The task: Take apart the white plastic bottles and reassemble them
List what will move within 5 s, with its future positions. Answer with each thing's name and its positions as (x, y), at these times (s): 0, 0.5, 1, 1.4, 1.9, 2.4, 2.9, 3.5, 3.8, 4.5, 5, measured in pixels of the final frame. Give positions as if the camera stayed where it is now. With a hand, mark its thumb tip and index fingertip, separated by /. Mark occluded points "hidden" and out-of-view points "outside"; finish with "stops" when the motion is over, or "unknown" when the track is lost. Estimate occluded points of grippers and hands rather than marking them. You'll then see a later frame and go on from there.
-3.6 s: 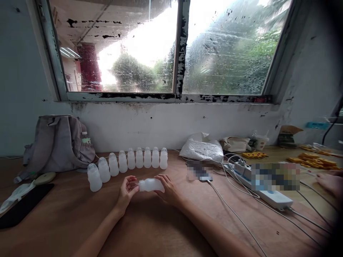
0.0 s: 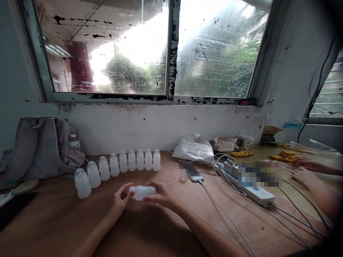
white plastic bottle: (144, 193) (139, 193) (131, 198) (131, 197) (132, 198) (133, 197) (131, 201) (130, 203) (137, 196) (139, 194) (150, 179)
white collar with spout: (132, 192) (131, 182) (138, 182) (138, 183) (142, 188) (144, 187) (142, 194) (141, 198) (146, 186) (138, 185) (150, 171)
clear bottle cap: (183, 177) (183, 177) (183, 177) (177, 175) (163, 177) (149, 184) (146, 192) (145, 197) (149, 182) (138, 182) (150, 168)
left hand: (133, 192)/(133, 183) (135, 194)/(136, 186) (129, 188)/(135, 187) (133, 190)/(134, 185) (134, 192)/(134, 188) (134, 192)/(135, 189) (130, 190)/(132, 194) (124, 191)/(126, 200) (136, 197)/(135, 187) (142, 209)/(139, 198) (139, 207)/(139, 191)
right hand: (145, 201)/(146, 191) (145, 189)/(144, 189) (154, 181)/(153, 184) (178, 173)/(175, 170) (167, 173)/(167, 174) (155, 180)/(152, 178) (152, 187)/(149, 186) (150, 196)/(149, 192) (151, 182)/(150, 175) (140, 206)/(140, 192) (150, 189)/(152, 182)

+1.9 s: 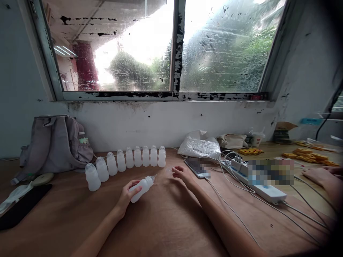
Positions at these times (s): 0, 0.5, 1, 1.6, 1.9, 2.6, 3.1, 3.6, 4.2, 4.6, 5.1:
white plastic bottle: (140, 191) (141, 189) (139, 193) (138, 195) (144, 188) (146, 187) (156, 174) (171, 158) stops
white collar with spout: (149, 181) (151, 181) (149, 187) (148, 190) (152, 179) (145, 178) (156, 166) (171, 152) stops
clear bottle cap: (169, 173) (156, 179) (153, 185) (152, 190) (156, 177) (145, 176) (156, 164) (171, 150) stops
left hand: (140, 185)/(141, 182) (141, 186)/(142, 183) (137, 184)/(139, 188) (132, 185)/(134, 193) (143, 190)/(142, 181) (149, 201)/(145, 192) (146, 200)/(145, 185) (145, 198)/(148, 190) (138, 189)/(143, 185) (97, 171)/(75, 170) (100, 174)/(92, 170)
right hand: (173, 168)/(172, 170) (161, 175)/(158, 173) (158, 182)/(155, 181) (156, 190)/(155, 186) (158, 176)/(156, 170) (147, 199)/(146, 186) (156, 184)/(157, 177) (170, 166)/(171, 161) (169, 168)/(173, 160) (172, 168)/(173, 163) (165, 173)/(166, 176)

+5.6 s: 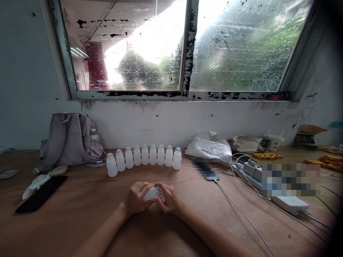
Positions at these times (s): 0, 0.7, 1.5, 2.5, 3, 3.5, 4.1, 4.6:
white plastic bottle: (150, 193) (152, 192) (153, 190) (135, 179) (144, 187) (148, 189) (145, 199) (144, 201)
clear bottle cap: (159, 192) (163, 189) (165, 187) (178, 173) (177, 176) stops
white screw ring: (156, 193) (159, 190) (160, 188) (139, 175) (150, 185) (155, 186) (151, 182) (153, 184)
clear silicone spout: hidden hidden hidden (143, 171) (154, 184) (154, 181) (154, 176) (157, 179)
left hand: (154, 200)/(155, 186) (159, 198)/(156, 186) (161, 198)/(158, 183) (140, 180)/(136, 174) (151, 193)/(147, 180) (155, 195)/(151, 183) (155, 195)/(155, 192) (155, 197)/(152, 196)
right hand: (155, 198)/(154, 188) (163, 183)/(161, 186) (164, 182)/(163, 186) (176, 169)/(180, 170) (168, 171)/(168, 175) (152, 184)/(154, 184) (155, 187)/(153, 174) (158, 177)/(160, 180)

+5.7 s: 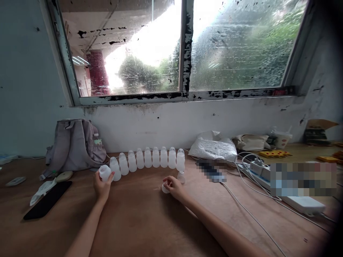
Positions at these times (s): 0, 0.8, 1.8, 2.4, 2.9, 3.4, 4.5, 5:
white plastic bottle: (115, 169) (115, 169) (115, 169) (115, 169) (115, 169) (115, 169) (116, 170) (137, 172)
white screw ring: (166, 188) (162, 190) (156, 190) (154, 189) (127, 182) (128, 181) (132, 180) (132, 180)
clear silicone spout: (166, 183) (164, 185) (160, 188) (156, 190) (158, 183) (155, 179) stops
clear bottle cap: (113, 160) (113, 160) (113, 160) (113, 160) (113, 160) (113, 160) (114, 160) (132, 162)
white screw ring: (114, 163) (114, 163) (114, 163) (114, 163) (114, 163) (114, 163) (115, 164) (134, 165)
left hand: (113, 171)/(103, 168) (114, 175)/(96, 168) (162, 194)/(160, 185) (154, 192)/(156, 183) (134, 179)/(133, 176) (136, 179)/(136, 173) (120, 159)/(114, 160) (138, 162)/(134, 159)
right hand: (164, 183)/(164, 182) (163, 187)/(164, 188) (164, 190)/(159, 186) (161, 189)/(158, 187) (162, 186)/(161, 183) (160, 180)/(157, 178) (174, 180)/(170, 174) (174, 182)/(165, 177)

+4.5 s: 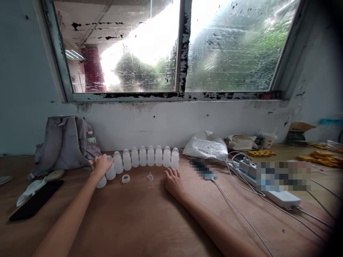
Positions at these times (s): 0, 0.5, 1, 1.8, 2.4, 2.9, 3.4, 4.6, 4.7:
white plastic bottle: (110, 168) (132, 171) (150, 187) (151, 202) (148, 197) (151, 201) (154, 206) (149, 206) (148, 204)
clear bottle cap: (109, 158) (127, 160) (151, 175) (173, 167) (172, 173) stops
white screw ring: (109, 162) (128, 164) (151, 179) (154, 184) (149, 180) (155, 184) (159, 187) (154, 186) (153, 185)
clear silicone spout: hidden hidden hidden (155, 176) (150, 173) (157, 177) (162, 184) (155, 180) (154, 178)
left hand: (115, 158)/(108, 159) (133, 161)/(129, 157) (156, 190)/(152, 183) (155, 193)/(160, 192) (152, 188)/(155, 188) (159, 197)/(158, 195) (162, 204)/(161, 196) (153, 196)/(158, 200) (153, 194)/(156, 197)
right hand: (168, 178)/(164, 173) (168, 180)/(159, 175) (162, 178)/(157, 174) (172, 166)/(171, 162) (171, 173)/(170, 170) (157, 177)/(158, 182) (153, 183)/(160, 188) (156, 185)/(155, 182) (157, 182)/(156, 181)

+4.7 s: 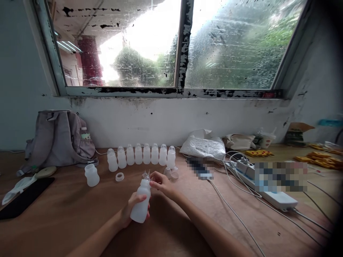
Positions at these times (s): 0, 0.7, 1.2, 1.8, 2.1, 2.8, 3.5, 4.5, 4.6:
white plastic bottle: (140, 204) (141, 204) (142, 206) (141, 204) (143, 202) (123, 171) (102, 169) stops
white screw ring: (146, 184) (146, 184) (149, 184) (151, 184) (152, 181) (153, 182) (151, 191) (141, 182) (141, 182)
clear silicone spout: (148, 177) (149, 177) (152, 179) (155, 178) (155, 176) (157, 179) (152, 186) (144, 181) (144, 180)
left hand: (146, 194)/(149, 197) (146, 193)/(149, 197) (145, 191)/(153, 198) (141, 187)/(155, 193) (144, 191)/(154, 192) (126, 171)/(123, 164) (108, 166)/(103, 158) (147, 185)/(146, 180) (147, 185)/(146, 179)
right hand: (150, 182)/(150, 181) (148, 181)/(149, 184) (153, 175)/(152, 180) (156, 178)/(153, 177) (157, 175)/(153, 173) (157, 176)/(155, 175) (150, 187)/(148, 186) (146, 179)/(144, 180) (146, 179)/(144, 179)

